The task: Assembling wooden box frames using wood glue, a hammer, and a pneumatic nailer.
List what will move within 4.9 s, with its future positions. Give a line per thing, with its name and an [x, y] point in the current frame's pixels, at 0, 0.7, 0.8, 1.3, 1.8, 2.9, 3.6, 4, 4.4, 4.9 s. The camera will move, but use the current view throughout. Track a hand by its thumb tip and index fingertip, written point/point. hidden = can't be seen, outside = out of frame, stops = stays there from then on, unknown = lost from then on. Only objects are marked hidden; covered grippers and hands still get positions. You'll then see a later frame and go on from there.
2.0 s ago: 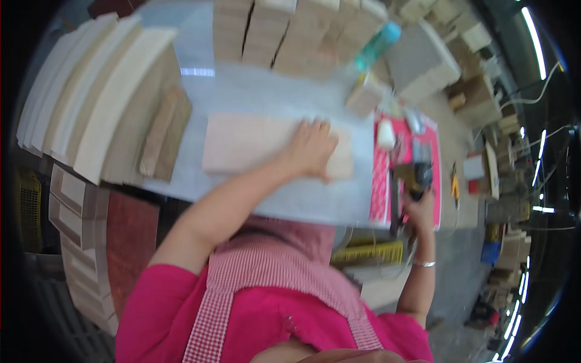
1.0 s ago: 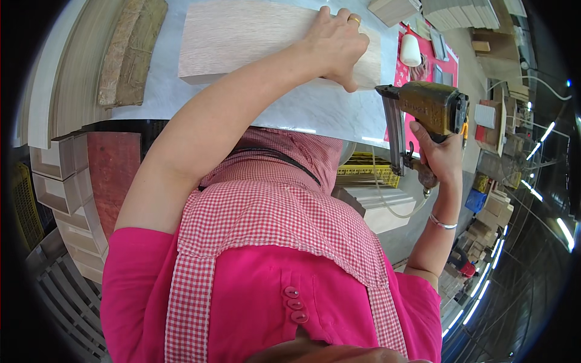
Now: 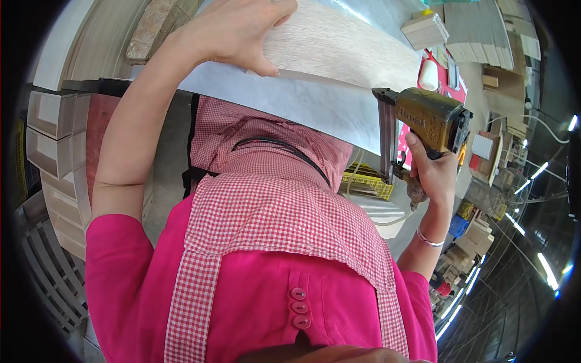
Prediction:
pneumatic nail gun: [425, 125] [419, 115] [408, 110] [358, 88] [361, 105] [422, 165] [428, 164] [422, 170] [445, 145] [444, 147]
rectangular wooden box: [327, 50] [309, 43] [315, 44] [301, 33] [292, 40] [344, 69] [348, 76] [347, 74] stops
left hand: [273, 67]/[276, 16] [274, 64]/[286, 9] [258, 66]/[272, 20] [259, 65]/[272, 18] [248, 93]/[240, 16] outside outside outside [255, 92]/[263, 66] [257, 93]/[271, 73]
right hand: [409, 131]/[411, 136] [398, 128]/[407, 126] [386, 127]/[397, 123] [331, 120]/[347, 92] [336, 123]/[351, 113] [407, 179]/[417, 170] [412, 176]/[420, 163] [409, 182]/[417, 168] [433, 151]/[436, 153] [433, 154]/[436, 155]

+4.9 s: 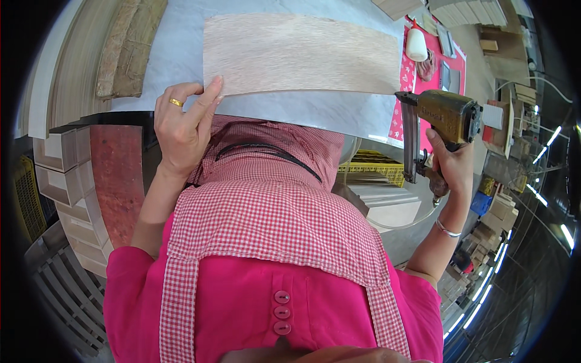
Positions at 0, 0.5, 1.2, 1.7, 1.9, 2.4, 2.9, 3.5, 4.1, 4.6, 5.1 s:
pneumatic nail gun: [441, 120] [421, 117] [417, 117] [340, 123] [343, 125] [335, 129] [300, 61] [279, 48] [467, 86] [430, 106] [426, 95]
rectangular wooden box: [304, 54] [316, 56] [305, 54] [304, 49] [304, 49] [305, 50] [286, 42] [285, 44] [280, 54] [220, 58] [218, 59]
left hand: [216, 100]/[221, 78] [243, 106]/[250, 86] [243, 108]/[236, 66] [261, 104]/[231, 26] [263, 104]/[232, 26] [265, 104]/[235, 28] [264, 103]/[235, 28] [266, 107]/[235, 29] [243, 105]/[195, 41] [153, 123]/[177, 129] [174, 122]/[169, 86]
right hand: [428, 130]/[433, 131] [404, 135]/[413, 125] [397, 138]/[410, 122] [325, 159]/[343, 128] [323, 160]/[345, 131] [319, 156]/[338, 144] [305, 97]/[328, 77] [289, 89]/[316, 72] [460, 92]/[460, 104] [420, 115]/[434, 110] [418, 96]/[436, 97]

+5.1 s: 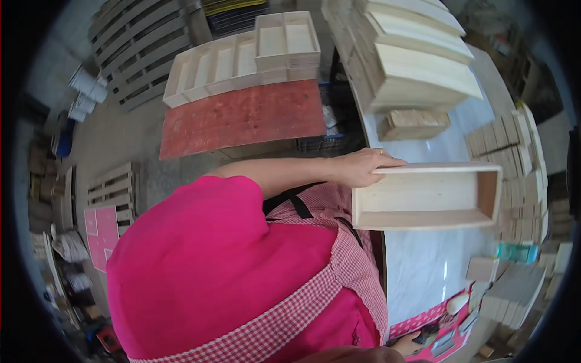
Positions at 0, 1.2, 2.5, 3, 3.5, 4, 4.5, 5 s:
pneumatic nail gun: [427, 334] hidden [413, 341] stops
rectangular wooden box: [427, 196] [242, 54] [266, 48] stops
long wooden side board: [427, 71] [427, 71] [427, 71] [439, 73] [427, 178] stops
small wooden end panel: hidden hidden [483, 271] [454, 278] [426, 291] [431, 276] [436, 268] [426, 267]
left hand: [378, 177]/[398, 166] [232, 63]/[229, 63] [243, 74]/[235, 63] [417, 86]/[425, 53] [405, 158]/[439, 158] [406, 260]/[443, 243] [417, 268]/[429, 262] [420, 235]/[443, 225]
right hand: [421, 331]/[426, 343] [450, 286]/[452, 293] [479, 262]/[479, 281] [443, 271]/[462, 287] [413, 283]/[437, 296] [418, 276]/[446, 268] [425, 268]/[444, 267] [417, 264]/[415, 266]

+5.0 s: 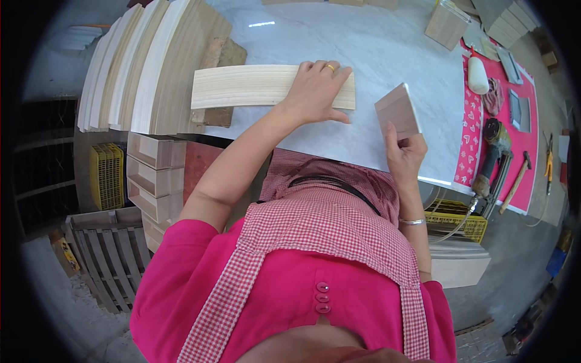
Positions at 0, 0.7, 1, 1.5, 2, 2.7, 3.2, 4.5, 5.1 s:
long wooden side board: [272, 86] [284, 97] stops
small wooden end panel: [399, 113] [358, 106] [359, 105] [357, 104] [361, 105] stops
left hand: [351, 108]/[351, 71] [349, 129]/[364, 75] [350, 128]/[365, 77] [349, 126]/[363, 74] [344, 127]/[358, 76] stops
right hand: [387, 126]/[389, 127] [348, 120]/[370, 88] [347, 120]/[369, 87] [347, 120]/[367, 87] [347, 122]/[371, 82] [350, 132]/[364, 115] [356, 135]/[364, 108] [352, 76]/[342, 81] [357, 125]/[350, 85]

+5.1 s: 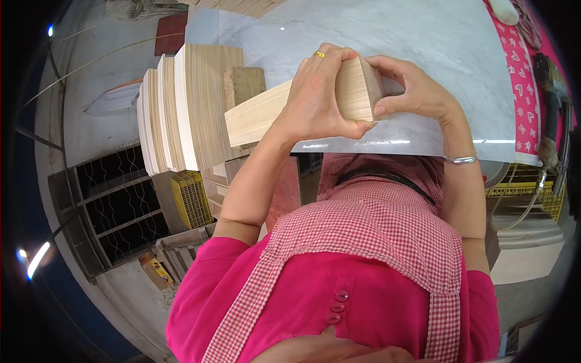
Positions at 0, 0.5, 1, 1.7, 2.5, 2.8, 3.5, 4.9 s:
pneumatic nail gun: [550, 100] [550, 100] [550, 100] [550, 100] [550, 100] [550, 100] [555, 95] [454, 89]
long wooden side board: [298, 103] [297, 103] [297, 102] [299, 102] [297, 103] [297, 104] [304, 103] [313, 84]
left hand: [360, 121]/[352, 58] [362, 121]/[353, 58] [363, 119]/[353, 57] [362, 117]/[351, 58] [365, 119]/[355, 58] [365, 119]/[356, 58] [372, 116]/[361, 56] [386, 115]/[369, 50]
right hand: [373, 114]/[358, 69] [376, 129]/[377, 109] [376, 122]/[382, 103] [384, 107]/[389, 90] [377, 165]/[381, 109] [357, 113]/[365, 55] unknown

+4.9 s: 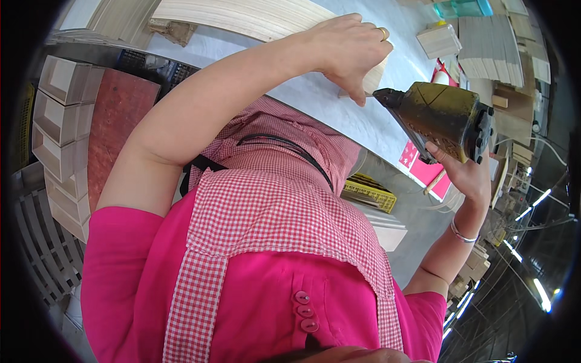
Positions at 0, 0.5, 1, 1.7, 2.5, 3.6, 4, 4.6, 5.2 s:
pneumatic nail gun: [438, 120] [437, 116] [447, 79] [448, 78] [433, 146] [429, 150] stops
long wooden side board: [272, 20] [276, 20] [274, 22] [273, 22] outside [325, 60] stops
small wooden end panel: hidden hidden hidden hidden hidden [442, 56] [400, 80] [400, 99] [382, 77]
left hand: [352, 94]/[381, 50] [357, 88]/[372, 44] [358, 95]/[362, 50] [360, 98]/[364, 50] outside [251, 83]/[243, 90] [377, 75]/[378, 66] [387, 91]/[384, 87] [375, 66]/[379, 72]
right hand: [433, 147]/[443, 122] [431, 140]/[441, 118] [439, 101]/[448, 84] [441, 99]/[448, 88] [422, 154]/[437, 150] [430, 49]/[442, 69] [410, 89]/[404, 84] [411, 111]/[403, 100] [365, 109]/[391, 94]

